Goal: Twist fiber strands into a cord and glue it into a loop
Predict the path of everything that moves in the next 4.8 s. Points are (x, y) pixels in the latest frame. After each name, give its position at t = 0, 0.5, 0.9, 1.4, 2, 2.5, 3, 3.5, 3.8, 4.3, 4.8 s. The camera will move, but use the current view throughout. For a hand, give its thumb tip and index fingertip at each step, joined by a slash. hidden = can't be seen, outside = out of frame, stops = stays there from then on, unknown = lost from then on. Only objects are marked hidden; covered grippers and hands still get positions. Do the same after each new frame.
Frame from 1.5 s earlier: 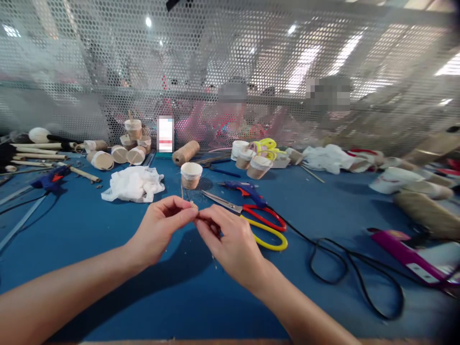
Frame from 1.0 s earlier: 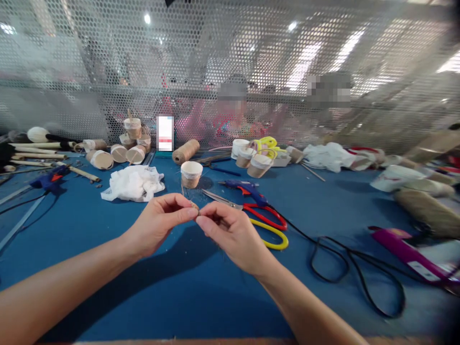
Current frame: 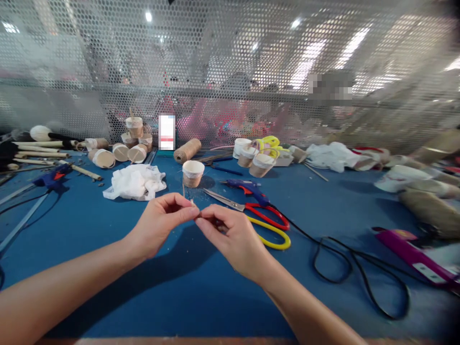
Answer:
twisted jute fiber cord: (198, 213) (198, 210) (198, 211) (197, 212) (195, 211) (184, 210) (171, 219) (182, 236) (178, 240) (179, 244) (178, 244)
burlap-wrapped cup with white rim: (193, 173) (193, 173) (193, 173) (193, 173) (193, 173) (191, 172) (204, 173) stops
left hand: (201, 210)/(192, 210) (198, 210)/(189, 209) (198, 207)/(189, 208) (198, 206)/(190, 209) (196, 206)/(187, 208) (177, 193)/(172, 195) (168, 205)/(160, 208) (185, 217)/(179, 221) (190, 231)/(186, 232) (191, 235)/(186, 237) (190, 235)/(186, 238)
right hand: (198, 219)/(198, 229) (199, 216)/(197, 226) (198, 219)/(194, 226) (199, 217)/(197, 222) (192, 217)/(197, 221) (196, 178)/(193, 169) (209, 173)/(208, 175) (191, 205)/(187, 206) (192, 214)/(187, 213) (195, 214)/(192, 224) (194, 215)/(192, 226)

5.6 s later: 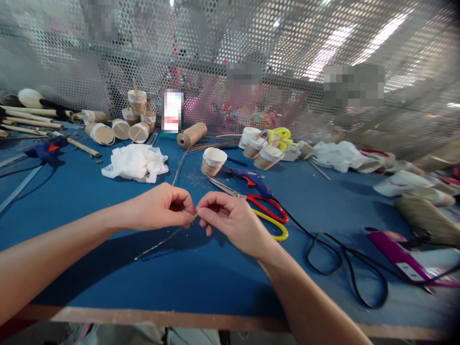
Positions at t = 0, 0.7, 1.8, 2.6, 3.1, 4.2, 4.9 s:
twisted jute fiber cord: (181, 228) (181, 226) (198, 199) (199, 200) (203, 203) (191, 219) (202, 207)
left hand: (192, 218)/(190, 222) (195, 215)/(190, 218) (191, 200)/(190, 205) (193, 202)/(192, 206) (197, 203)/(197, 207) (204, 207)/(200, 211) (199, 209)/(197, 214)
right hand: (196, 209)/(198, 213) (196, 205)/(198, 208) (198, 196)/(196, 197) (199, 196)/(203, 197) (206, 200)/(210, 201) (216, 188)/(205, 191) (203, 194)/(206, 205)

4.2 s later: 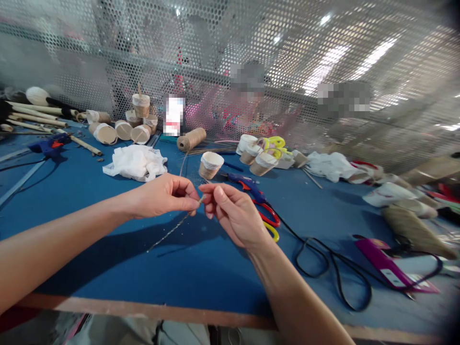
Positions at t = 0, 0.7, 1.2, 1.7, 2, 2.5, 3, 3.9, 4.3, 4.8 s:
twisted jute fiber cord: (187, 216) (198, 205) (186, 220) (188, 219) (192, 211) (192, 202) (191, 196) (193, 204) (192, 198) (193, 206)
left hand: (200, 205)/(196, 208) (195, 207)/(193, 211) (200, 210)/(196, 212) (202, 207)/(196, 210) (202, 197)/(197, 199) (194, 193)/(186, 192) (189, 194)/(188, 195) (193, 196)/(188, 202) (191, 198)/(187, 198) (191, 196)/(186, 203)
right hand: (211, 187)/(201, 190) (199, 193)/(202, 204) (199, 198)/(203, 204) (199, 198)/(202, 200) (206, 187)/(198, 194) (187, 204)/(191, 206) (189, 198)/(192, 203) (190, 206)/(192, 211) (192, 203)/(192, 207) (191, 208)/(188, 213)

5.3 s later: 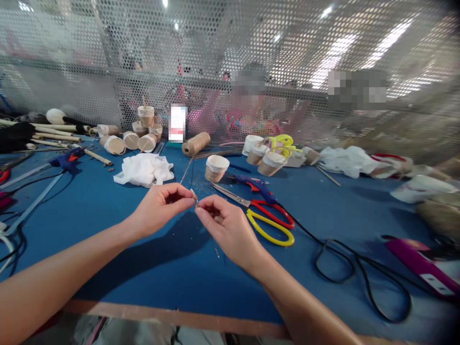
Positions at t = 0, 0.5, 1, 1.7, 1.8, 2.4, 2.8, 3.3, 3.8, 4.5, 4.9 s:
right hand: (197, 209)/(197, 213) (193, 214)/(197, 217) (199, 209)/(198, 214) (196, 209)/(199, 215) (197, 208)/(199, 214) (194, 213)/(193, 219) (196, 209)/(195, 216) (201, 207)/(197, 215) (194, 208)/(195, 213) (194, 211)/(193, 222) (195, 208)/(193, 218)

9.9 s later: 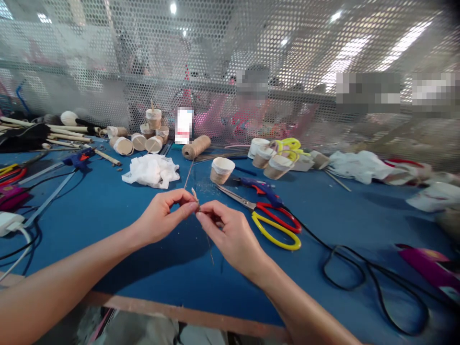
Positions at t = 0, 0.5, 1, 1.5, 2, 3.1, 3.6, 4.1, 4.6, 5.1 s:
left hand: (197, 204)/(195, 212) (196, 202)/(190, 212) (197, 205)/(193, 210) (197, 202)/(191, 210) (198, 204)/(194, 211) (198, 201)/(192, 211) (194, 197)/(187, 209) (196, 202)/(191, 209) stops

